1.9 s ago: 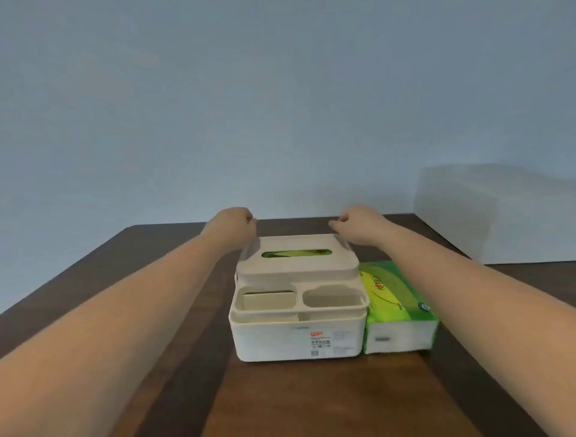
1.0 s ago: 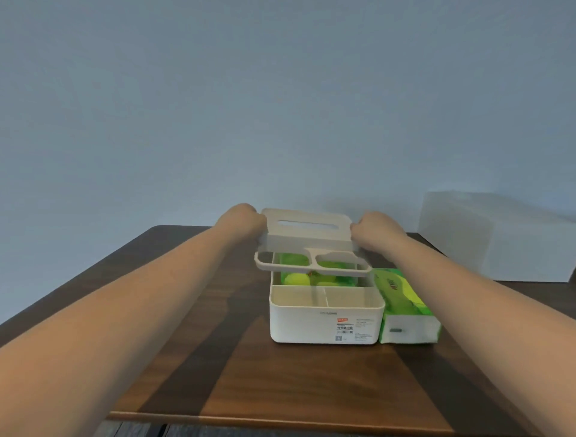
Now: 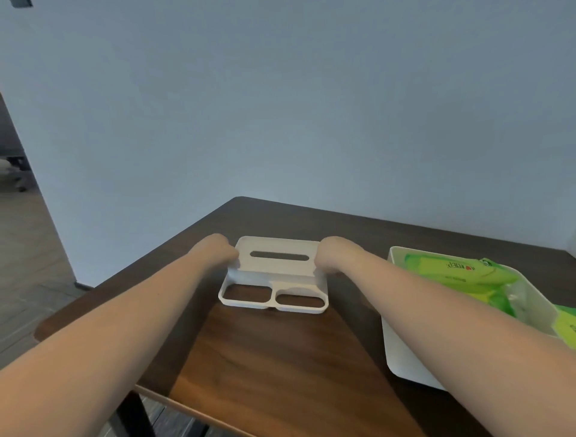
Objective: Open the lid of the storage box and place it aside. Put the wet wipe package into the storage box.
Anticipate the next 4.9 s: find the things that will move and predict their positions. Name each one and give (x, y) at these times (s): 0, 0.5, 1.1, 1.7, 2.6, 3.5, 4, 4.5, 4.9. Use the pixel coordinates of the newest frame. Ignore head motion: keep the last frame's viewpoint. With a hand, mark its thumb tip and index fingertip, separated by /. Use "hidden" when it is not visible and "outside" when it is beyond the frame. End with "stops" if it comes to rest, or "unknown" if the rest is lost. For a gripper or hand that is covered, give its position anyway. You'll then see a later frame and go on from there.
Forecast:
flattened green wipe package: (461, 281) (461, 281) (461, 281) (470, 280) (428, 210) (403, 254) (389, 257) stops
full green wipe package: (565, 326) (565, 326) (565, 326) (565, 326) outside (510, 273) (488, 300) (489, 289) (489, 289)
left hand: (233, 260)/(229, 261) (240, 241)/(235, 241) (406, 236)/(386, 237) (452, 258)/(441, 256) (375, 194)/(375, 194) (356, 245)/(355, 248) (340, 239)/(339, 235) (280, 237)/(272, 234) (249, 251)/(241, 242)
right hand: (323, 269)/(328, 270) (332, 261)/(335, 270) (511, 247)/(507, 249) (541, 325)/(562, 299) (552, 324)/(560, 276) (474, 284)/(425, 219) (460, 313)/(413, 257) (356, 227)/(353, 218) (316, 276)/(322, 265)

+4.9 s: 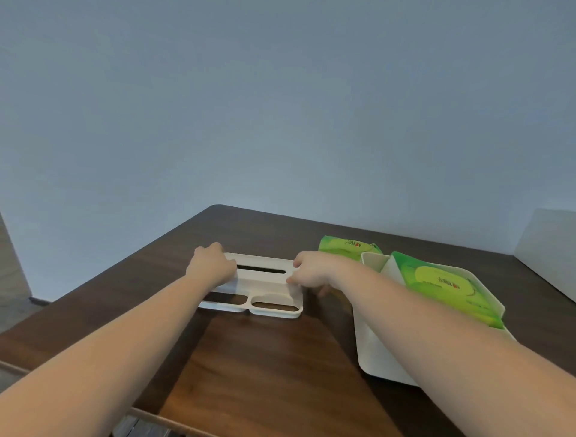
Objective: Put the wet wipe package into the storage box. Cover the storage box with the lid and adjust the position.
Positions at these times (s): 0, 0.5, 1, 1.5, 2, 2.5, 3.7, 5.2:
white slotted lid: (254, 284) (273, 262) (397, 259) (442, 297) (432, 300) (430, 301) (455, 310) (534, 242)
white storage box: (428, 329) (428, 329) (428, 329) (428, 329) (428, 329) (428, 329) (429, 341) (518, 267)
full green wipe package: (443, 288) (443, 288) (443, 288) (443, 288) (443, 288) (443, 288) (451, 292) (533, 232)
left hand: (226, 259)/(219, 250) (230, 235)/(228, 224) (322, 223)/(315, 209) (363, 255)/(366, 248) (359, 251)/(360, 246) (356, 251)/(361, 267) (367, 306)/(370, 330) (470, 246)/(474, 250)
right hand: (292, 282)/(298, 271) (314, 267)/(314, 255) (441, 240)/(447, 241) (493, 288)/(489, 296) (481, 286)/(466, 280) (483, 287)/(458, 273) (505, 327)/(493, 340) (572, 278)/(568, 277)

